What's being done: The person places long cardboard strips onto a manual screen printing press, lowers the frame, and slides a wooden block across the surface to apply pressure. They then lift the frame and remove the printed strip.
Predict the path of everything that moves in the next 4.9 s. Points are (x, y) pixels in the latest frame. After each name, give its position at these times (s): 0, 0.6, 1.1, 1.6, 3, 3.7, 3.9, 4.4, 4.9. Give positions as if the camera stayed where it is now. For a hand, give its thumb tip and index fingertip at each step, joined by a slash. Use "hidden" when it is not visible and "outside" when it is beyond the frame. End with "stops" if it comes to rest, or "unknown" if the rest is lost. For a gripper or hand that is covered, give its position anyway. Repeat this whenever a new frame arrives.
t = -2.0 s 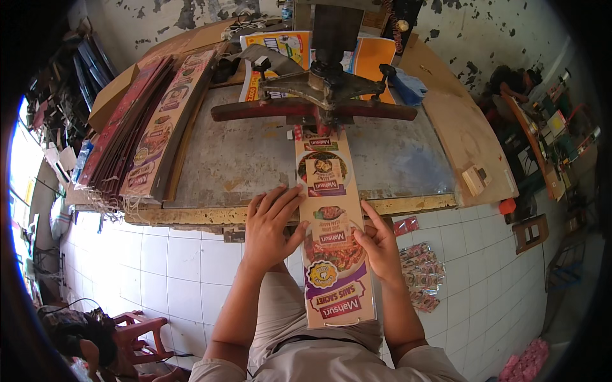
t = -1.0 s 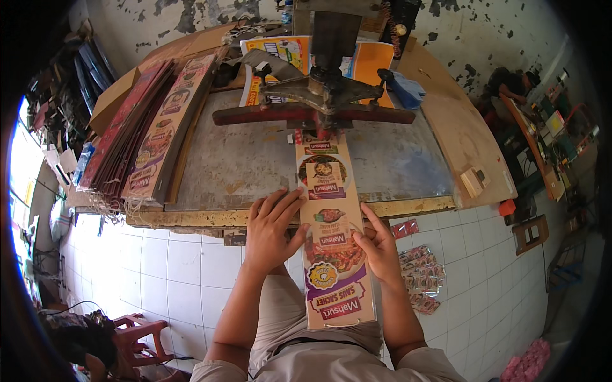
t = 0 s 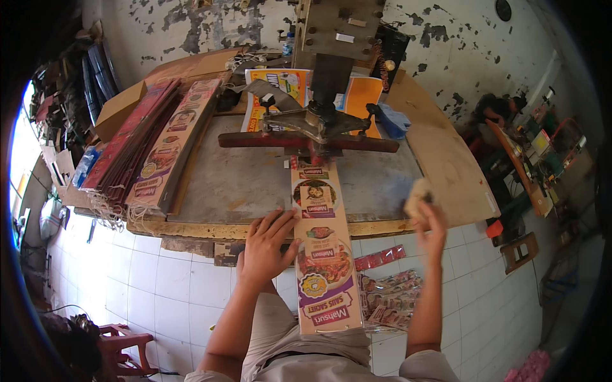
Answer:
wooden block: (418, 201) (338, 241) stops
clear plastic piece: hidden hidden (390, 201) (387, 200) (328, 204) (326, 227) stops
left hand: (297, 241)/(294, 218) (295, 241)/(296, 217) (294, 243)/(294, 219) (294, 243)/(295, 218) (326, 234)/(297, 188) (300, 240)/(286, 206) (300, 243)/(288, 211) (309, 243)/(312, 229) (308, 243)/(315, 229)
right hand: (412, 221)/(420, 204) (383, 204)/(387, 194) (387, 197)/(388, 193) (388, 198)/(382, 190) (391, 187)/(382, 182) (360, 225)/(358, 222) (363, 227)/(362, 220) (348, 237)/(344, 226) (347, 239)/(346, 226)

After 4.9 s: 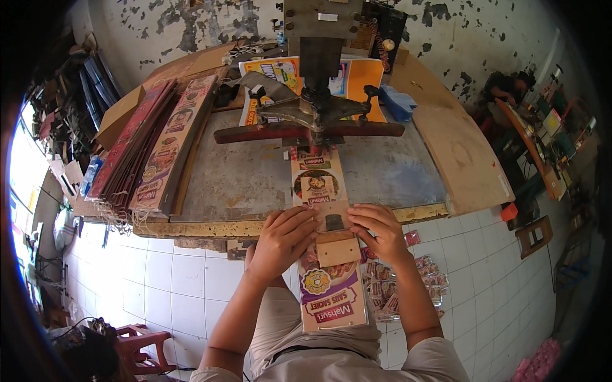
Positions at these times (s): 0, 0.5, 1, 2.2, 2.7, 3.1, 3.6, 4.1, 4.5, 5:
wooden block: (336, 237) (332, 235) (332, 224) (316, 170) (314, 169) (316, 171) (318, 173) (432, 187) (465, 191) (465, 191)
clear plastic piece: (330, 218) (317, 220) hidden hidden hidden hidden hidden hidden hidden hidden
left hand: (311, 236)/(317, 222) (293, 233)/(290, 212) (303, 235)/(298, 212) (301, 236)/(299, 213) (302, 236)/(298, 212) (301, 236)/(299, 213) (299, 235)/(298, 211) (289, 246)/(285, 225) stops
right hand: (351, 231)/(349, 218) (342, 273)/(342, 252) (350, 257)/(348, 238) (323, 184)/(320, 170) (325, 185)/(321, 169) (324, 184)/(322, 169) (324, 184)/(325, 166) (430, 213)/(440, 199) (451, 201)/(462, 194) (383, 229)/(390, 211)

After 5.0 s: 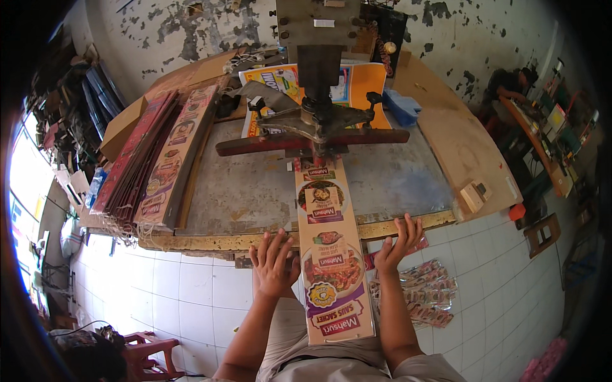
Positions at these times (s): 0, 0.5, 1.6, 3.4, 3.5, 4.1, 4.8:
long printed Mahsuri cardboard strip: (330, 247) (330, 247) (334, 248) (327, 215) stops
left hand: (293, 257)/(289, 239) (294, 257)/(290, 240) (298, 255)/(294, 237) (305, 238)/(304, 216) stops
right hand: (390, 238)/(397, 219) (391, 238)/(398, 221) (372, 271)/(374, 245) (352, 220)/(354, 202) stops

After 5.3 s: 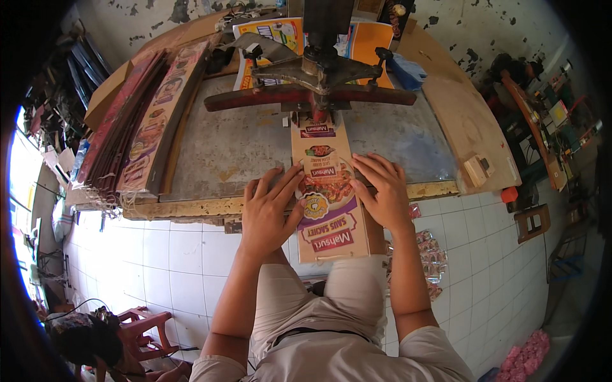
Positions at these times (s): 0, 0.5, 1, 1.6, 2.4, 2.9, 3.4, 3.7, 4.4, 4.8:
wooden block: (476, 170) (472, 169) (390, 171) (336, 197) stops
clear plastic piece: hidden hidden hidden hidden (404, 164) (423, 142) (316, 174) stops
left hand: (299, 202)/(299, 174) (286, 219)/(297, 187) (294, 212)/(297, 190) stops
right hand: (354, 182)/(356, 162) (468, 172)/(475, 160) (390, 210)/(393, 190) (400, 161)/(403, 148) (404, 156)/(405, 153) (433, 128)/(431, 121) (335, 177)/(320, 160) (355, 178)/(339, 154) (341, 192)/(331, 156) (340, 192)/(329, 157)

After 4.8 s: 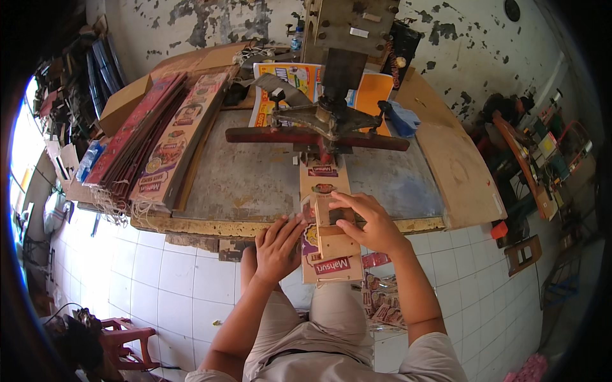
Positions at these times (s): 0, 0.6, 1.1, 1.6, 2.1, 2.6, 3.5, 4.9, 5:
wooden block: (336, 229) (336, 229) (335, 228) (335, 220) (323, 178) (321, 179) (321, 178) (437, 200) (437, 200)
left hand: (298, 243)/(303, 221) (297, 243)/(299, 225) (299, 247)/(301, 226) (299, 245)/(303, 221) (300, 244)/(304, 222) (301, 246)/(304, 224) (301, 245)/(303, 224) (289, 249)/(286, 231) (288, 249)/(285, 231)
right hand: (340, 224)/(333, 193) (352, 217)/(353, 194) (342, 263)/(341, 246) (342, 249)/(338, 232) (329, 193)/(327, 176) (327, 192)/(326, 175) (325, 192)/(327, 174) (390, 231)/(394, 217) (371, 237)/(374, 223)

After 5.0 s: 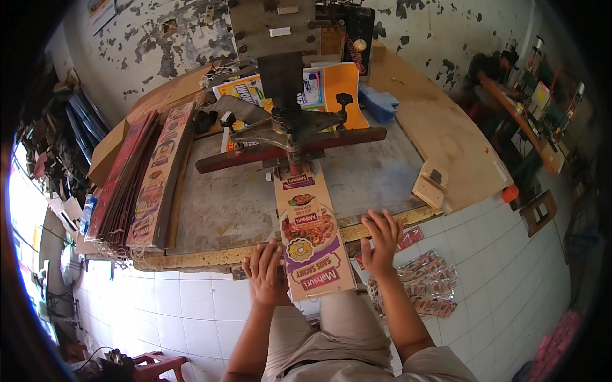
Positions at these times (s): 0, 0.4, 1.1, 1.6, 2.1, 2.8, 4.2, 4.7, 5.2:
long printed Mahsuri cardboard strip: (309, 224) (309, 224) (309, 224) (309, 224) (311, 219) (306, 203) (317, 190) (315, 183) (307, 173)
left hand: (285, 264)/(277, 247) (286, 263)/(278, 249) (287, 263)/(280, 248) (288, 263)/(284, 246) (293, 262)/(288, 241) (288, 265)/(280, 242) (269, 100)/(275, 91) (271, 90)/(272, 78) (263, 105)/(268, 101)
right hand: (365, 238)/(367, 222) (362, 242)/(365, 224) (364, 242)/(367, 223) (368, 244)/(369, 223) (325, 296)/(327, 263) (322, 281)/(316, 245) (330, 282)/(329, 246) (329, 271)/(326, 235) (325, 253)/(320, 221)

